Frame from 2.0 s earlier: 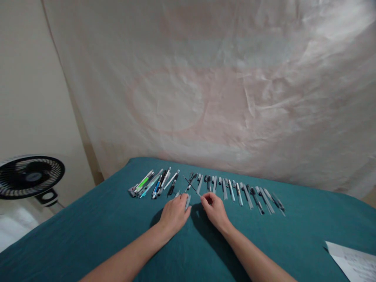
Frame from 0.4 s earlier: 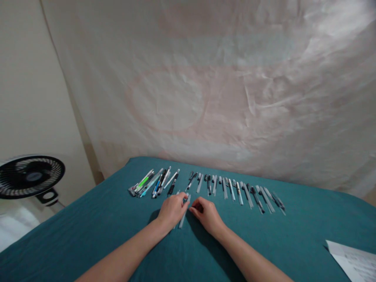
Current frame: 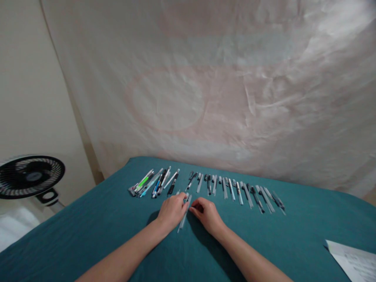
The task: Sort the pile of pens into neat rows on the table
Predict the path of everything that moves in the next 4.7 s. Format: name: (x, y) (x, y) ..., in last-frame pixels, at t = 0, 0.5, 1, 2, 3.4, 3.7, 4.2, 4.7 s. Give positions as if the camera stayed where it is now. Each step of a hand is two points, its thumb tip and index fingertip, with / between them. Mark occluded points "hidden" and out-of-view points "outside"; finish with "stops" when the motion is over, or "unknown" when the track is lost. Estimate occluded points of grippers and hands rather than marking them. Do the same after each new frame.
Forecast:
black pen with silver band: (173, 185) (173, 185) (170, 181) (170, 184) (206, 198) (205, 200) (207, 204) (206, 205)
left hand: (188, 203)/(188, 198) (173, 189)/(174, 186) (172, 190)/(171, 188) (169, 192)/(168, 188) (202, 210)/(202, 209) (203, 213)/(203, 216) (205, 217)/(205, 220) (206, 218)/(205, 221)
right hand: (192, 209)/(192, 209) (188, 199)/(183, 197) (186, 200)/(185, 200) (191, 212)/(187, 213) (218, 183)/(218, 189) (217, 185)/(215, 188) stops

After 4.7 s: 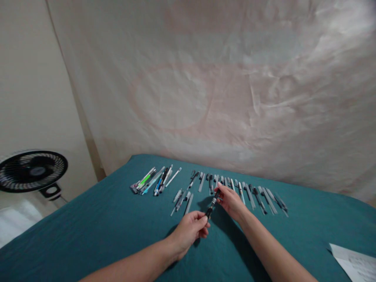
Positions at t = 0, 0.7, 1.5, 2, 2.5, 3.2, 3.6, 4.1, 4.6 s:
black pen with silver band: (213, 204) (212, 205) (210, 204) (211, 204) (207, 199) (199, 196) (200, 197) (196, 198) (194, 198)
small pen tip cone: hidden hidden (217, 187) (221, 181) (216, 189) (205, 207) (203, 210) (200, 209) (200, 198)
left hand: (209, 218)/(208, 220) (208, 218)/(207, 221) (207, 217)/(206, 221) (207, 217)/(206, 221) (206, 215)/(205, 216) (204, 215)/(205, 214) (205, 212)/(203, 216) (203, 213)/(202, 216) (202, 213)/(200, 216)
right hand: (220, 184)/(216, 188) (218, 186)/(217, 191) (220, 186)/(216, 186) (226, 182)/(222, 180) (220, 187)/(218, 187) (207, 206)/(207, 207) (205, 209)/(205, 209) (203, 213)/(202, 209) (203, 199)/(200, 199)

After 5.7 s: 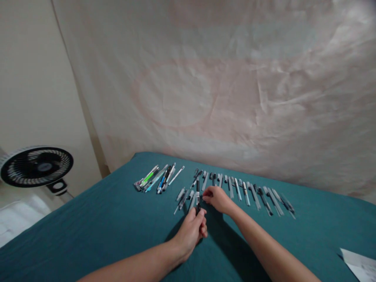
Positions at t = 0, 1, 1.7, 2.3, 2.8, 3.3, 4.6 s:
black pen with silver band: (198, 197) (216, 205) (216, 205) (218, 207) (218, 208) (218, 207) (213, 213)
dark ink refill: hidden hidden hidden (226, 186) (230, 193) (201, 207) (201, 207)
left hand: (204, 211)/(206, 213) (212, 219)/(216, 222) (213, 218)/(215, 220) (214, 222)/(218, 223) (214, 222)/(218, 225) (214, 221)/(219, 225) (194, 193)/(197, 193)
right hand: (205, 198)/(204, 196) (221, 183)/(218, 184) (218, 187)/(216, 190) (229, 177)/(226, 182) (233, 178)/(234, 179) (209, 192)/(211, 189) (210, 193)/(212, 198)

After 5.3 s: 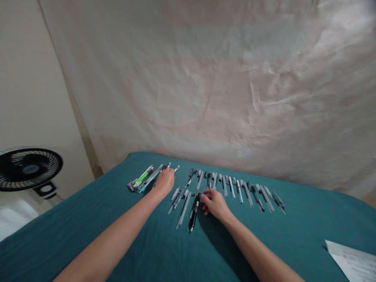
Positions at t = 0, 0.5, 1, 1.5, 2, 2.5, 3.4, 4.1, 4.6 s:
black pen with silver band: (194, 212) (197, 205) stops
white pen: (176, 169) (175, 172) (207, 206) (209, 233) (205, 242) (210, 240) (209, 231) (213, 221) (212, 221)
translucent pen cap: hidden hidden (214, 190) (211, 204) (212, 207) (210, 196) (203, 195) stops
left hand: (174, 177)/(175, 175) (174, 176)/(174, 175) (212, 206)/(213, 205) (211, 204)/(215, 208) (213, 207)/(215, 215) (213, 214)/(218, 214) (210, 208)/(214, 213) (215, 213)/(217, 217) (214, 212)/(217, 217)
right hand: (201, 195)/(202, 193) (203, 198)/(202, 195) (218, 180)/(214, 183) (210, 199)/(209, 204) (210, 203)/(215, 212) (209, 192)/(210, 194) (208, 197)/(210, 205) (215, 194)/(214, 199) (214, 193)/(213, 198)

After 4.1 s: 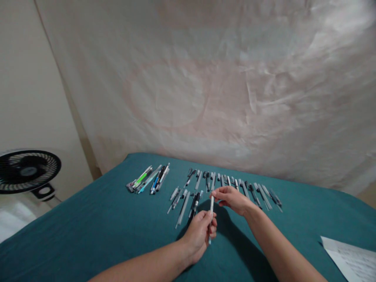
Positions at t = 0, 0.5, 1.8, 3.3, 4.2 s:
small white pen tip: (212, 195) (212, 194) (204, 195) stops
right hand: (213, 193)/(212, 198) (212, 192)/(211, 197) (210, 196)/(206, 189) (213, 190)/(210, 194) (217, 184)/(213, 183)

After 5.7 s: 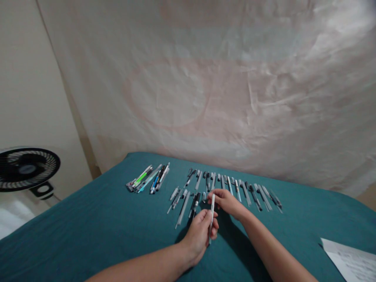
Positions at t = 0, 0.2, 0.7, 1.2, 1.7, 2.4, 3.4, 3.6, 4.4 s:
white pen: (211, 219) (210, 218) (216, 218) (216, 221) (213, 219) (220, 204) (207, 209) (207, 210) (207, 212)
thin ink refill: hidden (212, 190) (224, 188) (213, 202) (205, 208) stops
left hand: (210, 210)/(216, 216) (209, 211)/(215, 215) (215, 214)/(220, 220) (216, 214)/(221, 222) (212, 211)/(217, 218) (233, 247)/(231, 240) (228, 256)/(212, 224) (228, 256)/(211, 225) unknown
right hand: (209, 195)/(208, 200) (215, 189)/(211, 197) (230, 175)/(228, 176) (213, 189)/(214, 195) (212, 192)/(213, 198) (219, 186)/(220, 191) (207, 201)/(209, 200) (207, 201)/(210, 201) (212, 194)/(214, 196)

